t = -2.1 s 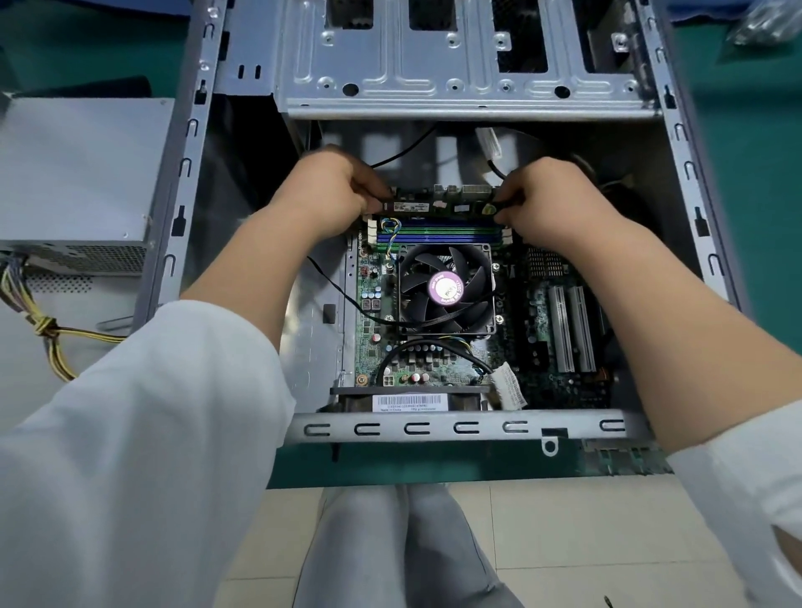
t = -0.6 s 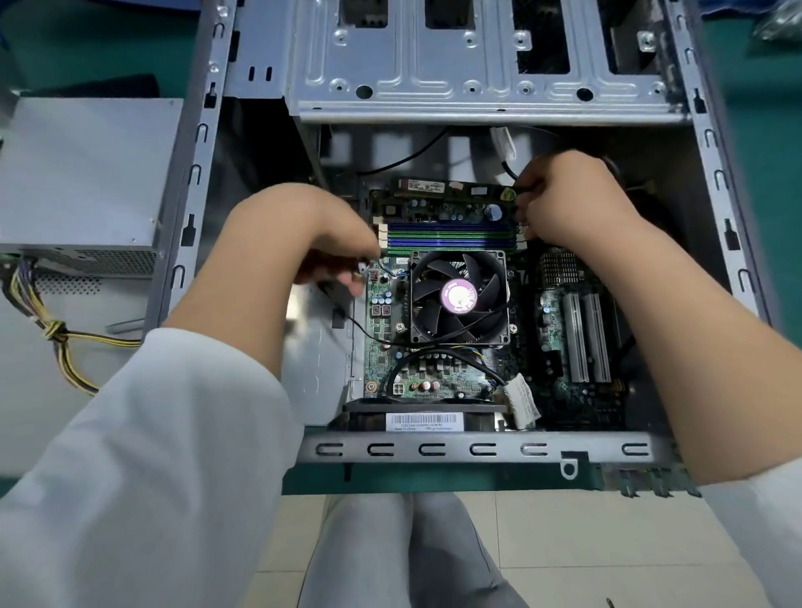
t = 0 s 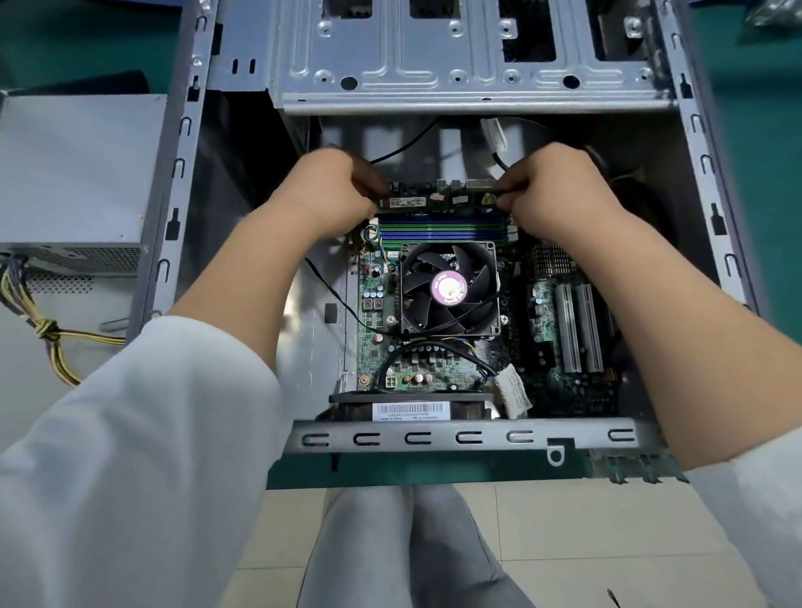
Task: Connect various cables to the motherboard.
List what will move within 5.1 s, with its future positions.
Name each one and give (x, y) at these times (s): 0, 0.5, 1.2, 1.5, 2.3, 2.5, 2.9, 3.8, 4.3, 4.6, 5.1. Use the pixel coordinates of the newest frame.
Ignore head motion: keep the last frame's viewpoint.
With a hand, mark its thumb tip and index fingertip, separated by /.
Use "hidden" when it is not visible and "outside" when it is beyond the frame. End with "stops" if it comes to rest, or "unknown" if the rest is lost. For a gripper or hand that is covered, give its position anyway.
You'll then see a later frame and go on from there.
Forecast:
green RAM stick: (439, 201) (444, 198) (443, 204) (444, 207) (443, 209) (444, 209) (444, 212) (441, 216) stops
left hand: (371, 212)/(391, 193) (381, 197)/(395, 187) (380, 203)/(397, 188) (380, 206)/(397, 191) (381, 213)/(395, 197) (382, 212)/(396, 196) (382, 213)/(399, 197) (388, 213)/(400, 202) (388, 216)/(399, 206) (387, 213)/(400, 204) (394, 215)/(390, 207)
right hand: (503, 195)/(489, 187) (514, 197)/(494, 187) (513, 201)/(494, 190) (512, 206)/(491, 195) (518, 203)/(495, 193) (521, 201)/(495, 193) (515, 208)/(496, 200) (487, 208)/(493, 216) (489, 207)/(493, 212) (493, 204)/(494, 202) (483, 212)/(492, 207)

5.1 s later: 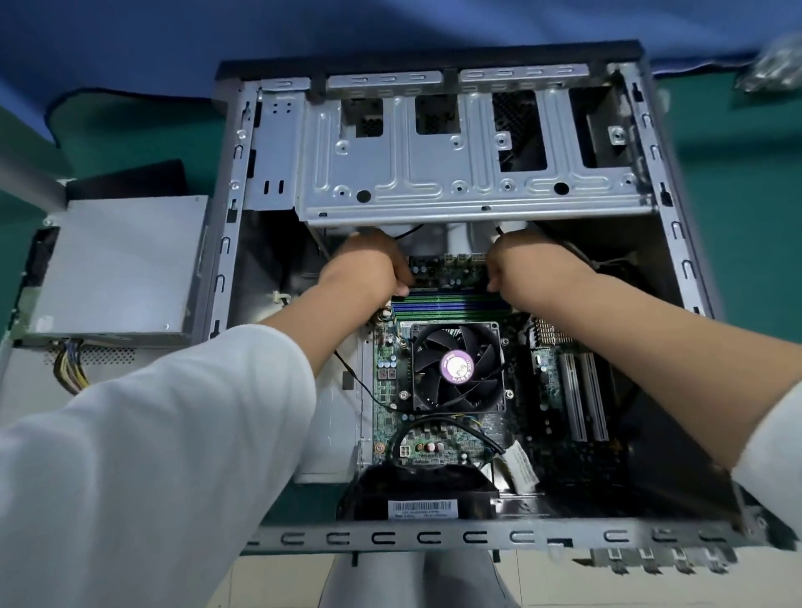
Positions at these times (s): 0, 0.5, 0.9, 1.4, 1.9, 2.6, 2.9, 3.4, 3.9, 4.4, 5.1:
green RAM stick: (447, 290) (449, 287) (433, 282) (434, 283) (435, 284) (450, 285) stops
left hand: (405, 288)/(401, 277) (406, 288)/(401, 274) (416, 286)/(404, 276) (420, 275)/(384, 266) (415, 282)/(386, 271) (379, 291)/(371, 285) (378, 286)/(368, 280) (371, 297)/(369, 286) (377, 300)/(370, 291) (373, 307)/(382, 302) (358, 341)/(351, 338)
right hand: (488, 283)/(496, 276) (490, 282)/(498, 282) (436, 286)/(459, 278) (432, 282)/(466, 250) (444, 290)/(471, 286) (506, 299)/(529, 293) (510, 302)/(533, 307) (509, 301)/(529, 306) (528, 293)/(528, 289) (525, 292)/(532, 296) (379, 284)/(383, 278)

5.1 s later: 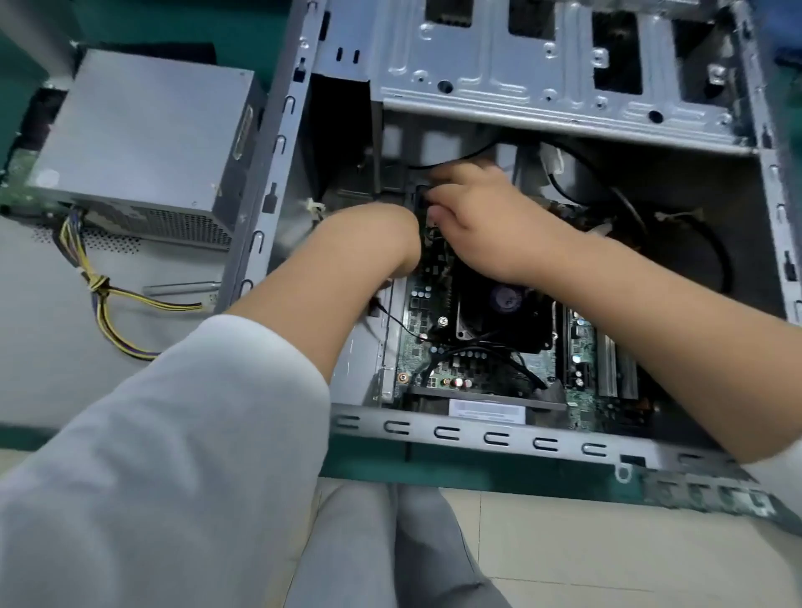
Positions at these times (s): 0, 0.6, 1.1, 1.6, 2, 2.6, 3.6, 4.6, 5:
multicolored CPU fan cable: (432, 241) (440, 239) hidden hidden hidden hidden hidden (431, 234) (433, 190)
left hand: (391, 268)/(387, 260) (389, 266)/(387, 267) (391, 273)/(388, 271) (393, 268)/(394, 266) (397, 274)/(395, 267) (394, 269)/(391, 269) (394, 269)/(397, 272) (377, 252)/(381, 271) (377, 257)/(383, 276)
right hand: (430, 204)/(429, 204) (492, 208)/(486, 187) (443, 195)/(426, 186) (450, 197)/(426, 185) (448, 199)/(428, 185) (438, 199)/(427, 193) (437, 191)/(427, 187) (421, 240)/(433, 210) (435, 198)/(419, 168)

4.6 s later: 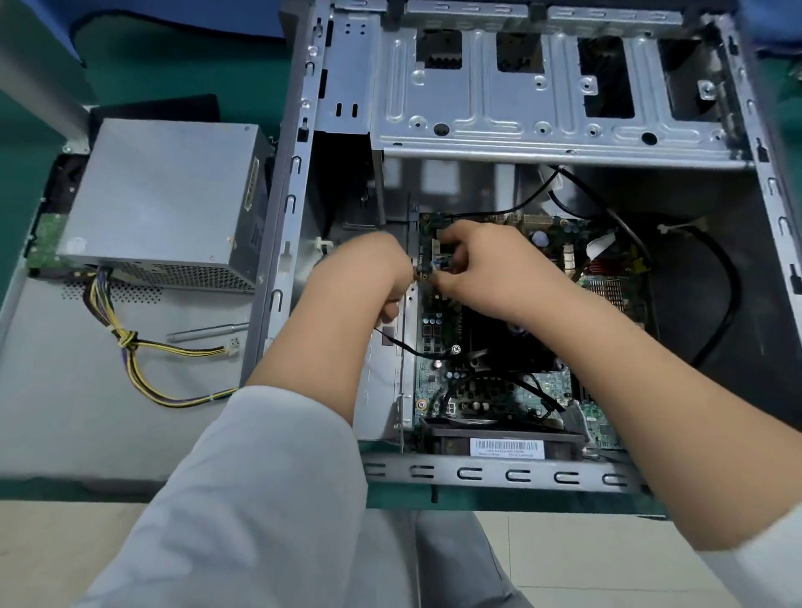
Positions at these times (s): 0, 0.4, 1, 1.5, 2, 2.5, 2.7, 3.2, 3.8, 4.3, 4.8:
multicolored CPU fan cable: (437, 265) (437, 227) (435, 273) (430, 280) (427, 289) (426, 288) (426, 289) hidden hidden hidden hidden
left hand: (387, 284)/(392, 300) (386, 289)/(394, 306) (404, 312)/(399, 325) (397, 311)/(397, 320) (401, 311)/(398, 321) (397, 311)/(398, 324) (398, 311)/(398, 325) (401, 312)/(398, 323) (400, 312)/(396, 312) stops
right hand: (428, 271)/(437, 238) (439, 232)/(421, 203) (425, 276)/(420, 272) (429, 276)/(425, 270) (438, 281)/(425, 278) (440, 282)/(429, 280) (439, 284)/(430, 279) (429, 279)/(425, 274) (439, 279)/(430, 270) (432, 283)/(429, 275) (432, 286)/(430, 277)

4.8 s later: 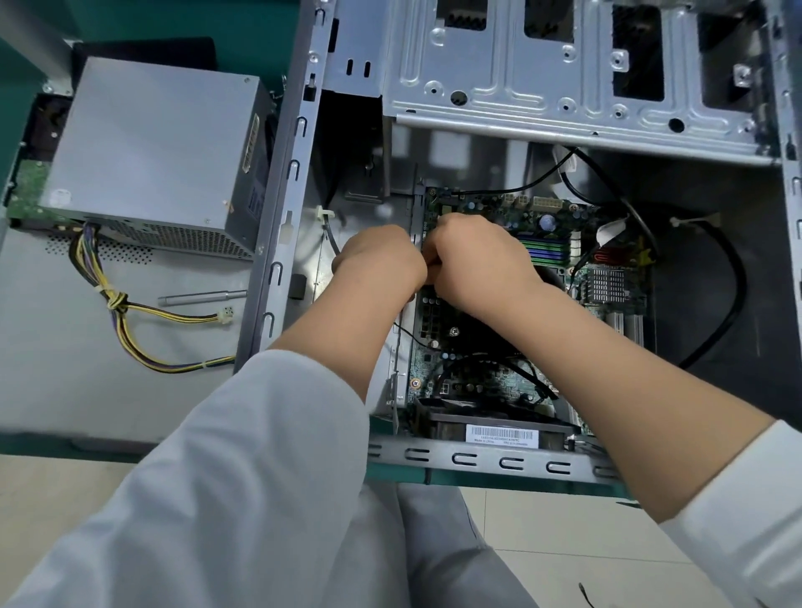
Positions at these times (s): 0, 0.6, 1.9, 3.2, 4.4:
black case fan cable with white label: (509, 366) (509, 366) (512, 369) (492, 308) (473, 289)
long thin black cable: (425, 346) (493, 288) (428, 328) hidden (392, 317)
left hand: (400, 284)/(398, 283) (509, 275)/(434, 296) (457, 232)/(465, 210) (460, 333)/(466, 317) (451, 312)/(451, 301)
right hand: (434, 264)/(432, 254) (571, 319)/(551, 264) (517, 387)/(529, 387) (541, 327)/(551, 358) (582, 382)/(546, 383)

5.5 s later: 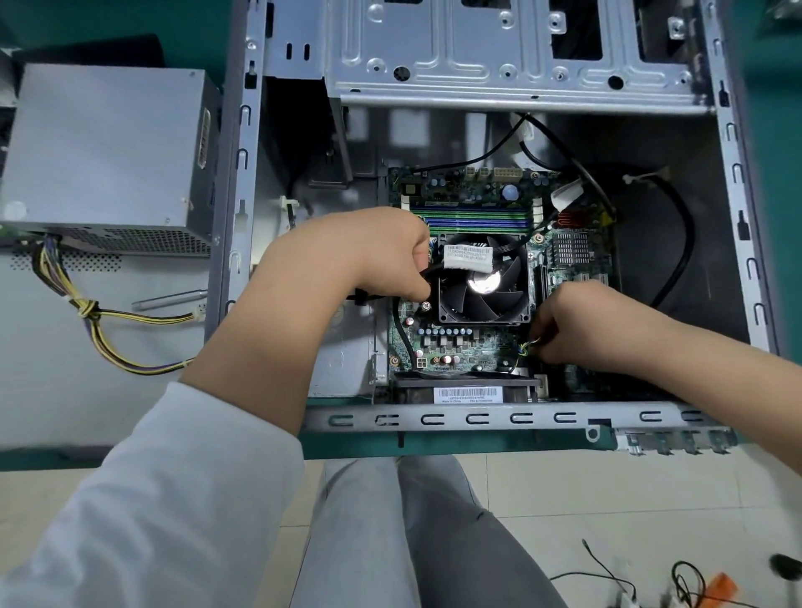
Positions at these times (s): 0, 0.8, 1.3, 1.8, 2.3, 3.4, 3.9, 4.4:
black case fan cable with white label: (445, 265) (445, 266) (446, 267) (446, 269) (448, 277) (444, 296) (399, 321) (391, 328)
long thin black cable: (361, 297) (361, 298) (361, 298) (362, 297) (365, 300) (363, 294) (411, 240) (421, 228)
left hand: (420, 287)/(420, 277) (418, 288)/(421, 276) (416, 289)/(420, 277) (419, 289)/(423, 277) (419, 293)/(421, 280) (427, 317)/(422, 275) (374, 261)/(404, 247) (379, 242)/(398, 233)
right hand: (537, 348)/(527, 344) (534, 346)/(520, 340) (525, 348)/(529, 331) (526, 345)/(530, 331) (532, 337)/(542, 330) (451, 317)/(438, 294) (444, 319)/(386, 333) (434, 320)/(408, 315)

